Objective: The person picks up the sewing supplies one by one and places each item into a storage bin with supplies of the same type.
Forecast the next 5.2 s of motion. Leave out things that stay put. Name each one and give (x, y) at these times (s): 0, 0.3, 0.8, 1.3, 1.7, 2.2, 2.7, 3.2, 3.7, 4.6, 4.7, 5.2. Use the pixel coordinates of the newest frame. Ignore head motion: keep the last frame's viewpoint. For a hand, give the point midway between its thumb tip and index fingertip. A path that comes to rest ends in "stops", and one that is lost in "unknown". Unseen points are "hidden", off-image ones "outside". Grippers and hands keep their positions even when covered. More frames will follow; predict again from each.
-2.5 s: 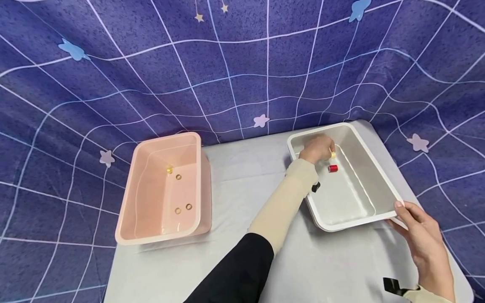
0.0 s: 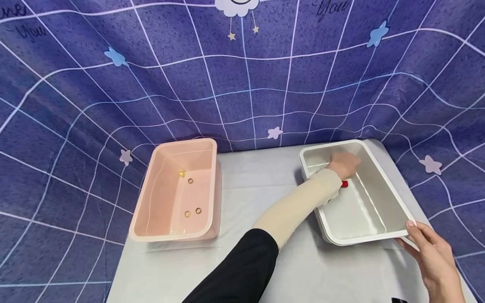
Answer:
left hand: (349, 169) (349, 167) (345, 162) (348, 161) (339, 162) (327, 174) (310, 185) (291, 200) (274, 215) (272, 227) stops

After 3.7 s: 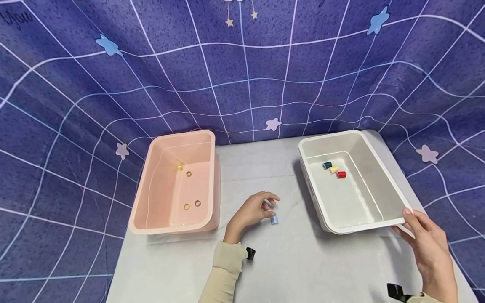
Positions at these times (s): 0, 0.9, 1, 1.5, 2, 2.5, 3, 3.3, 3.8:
light blue thread spool: (274, 219) (274, 218) (276, 218) (277, 217) (277, 213) (278, 210) (285, 200) (292, 193) (309, 183)
left hand: (273, 207) (271, 219) (272, 218) (272, 216) (272, 214) (273, 210) (279, 201) (286, 194) (302, 185)

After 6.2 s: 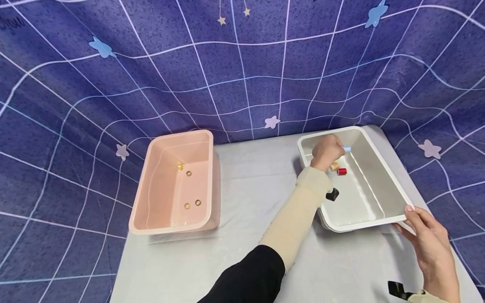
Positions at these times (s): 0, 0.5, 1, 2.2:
left hand: (338, 150) (333, 156) (330, 158) (328, 155)

